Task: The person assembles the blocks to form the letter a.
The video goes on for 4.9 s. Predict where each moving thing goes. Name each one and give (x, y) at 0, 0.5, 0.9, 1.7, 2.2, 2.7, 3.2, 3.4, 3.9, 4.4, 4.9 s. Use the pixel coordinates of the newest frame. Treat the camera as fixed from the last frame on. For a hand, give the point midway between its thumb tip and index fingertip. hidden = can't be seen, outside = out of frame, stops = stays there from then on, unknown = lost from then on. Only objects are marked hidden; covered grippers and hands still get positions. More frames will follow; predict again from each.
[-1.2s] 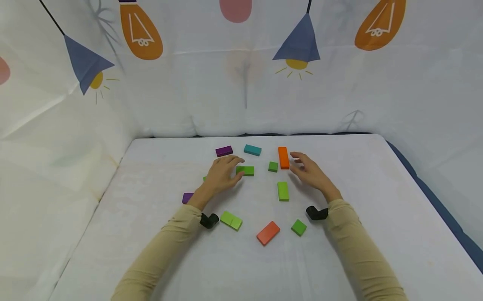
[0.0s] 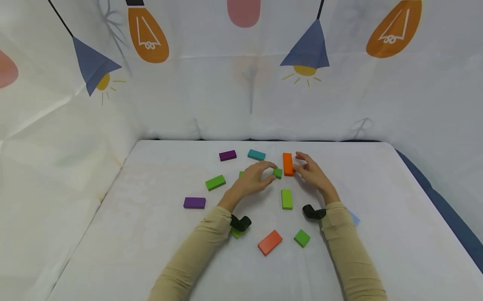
small green square block: (278, 173) (278, 173) (277, 175) (277, 177) (276, 179) (275, 180) (274, 182) (274, 181) (274, 183) (275, 187) (276, 189)
long bright orange block: (288, 164) (288, 164) (288, 164) (288, 164) (288, 164) (288, 164) (288, 165) (287, 165) (283, 165) (280, 167) (278, 169)
right hand: (297, 159) (294, 160) (294, 162) (293, 165) (292, 165) (292, 158) (288, 160) (288, 161) (284, 160) (280, 161) (278, 163)

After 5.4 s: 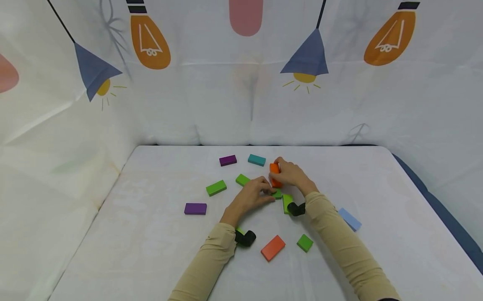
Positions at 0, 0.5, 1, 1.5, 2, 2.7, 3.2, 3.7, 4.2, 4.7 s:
left hand: (276, 198) (276, 198) (276, 198) (276, 197) (276, 197) (277, 197) (276, 195) (253, 181) (251, 185) (251, 187)
right hand: (275, 170) (273, 171) (272, 172) (272, 172) (272, 172) (278, 181) (279, 185) (280, 184) (282, 185) (287, 198)

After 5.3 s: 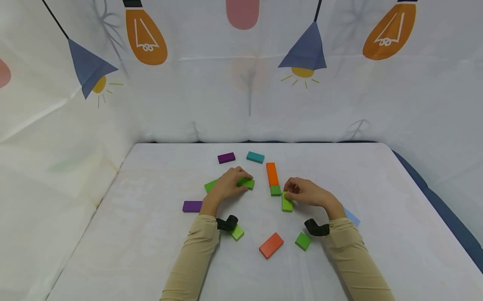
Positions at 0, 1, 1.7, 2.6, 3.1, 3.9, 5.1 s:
green rectangular block: (246, 183) (251, 186) (256, 190) (259, 191) (260, 191) stops
left hand: (251, 186) (255, 188) (261, 192) (264, 193) (265, 193) stops
right hand: (288, 197) (291, 195) (291, 197) (290, 203) (289, 205) (292, 207) (293, 209)

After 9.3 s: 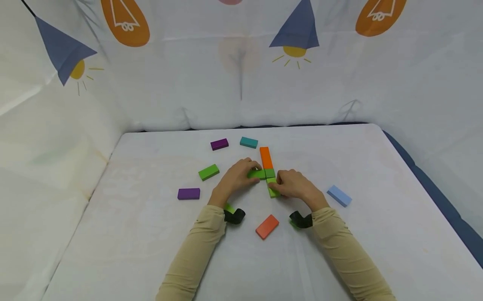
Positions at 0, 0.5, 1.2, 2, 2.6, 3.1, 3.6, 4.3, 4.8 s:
green rectangular block: (209, 172) (209, 172) (209, 172) (209, 172) (209, 172) (209, 172) (209, 172) (213, 172) (219, 173)
right hand: (276, 188) (276, 189) (277, 189) (277, 189) (269, 174) (271, 175) stops

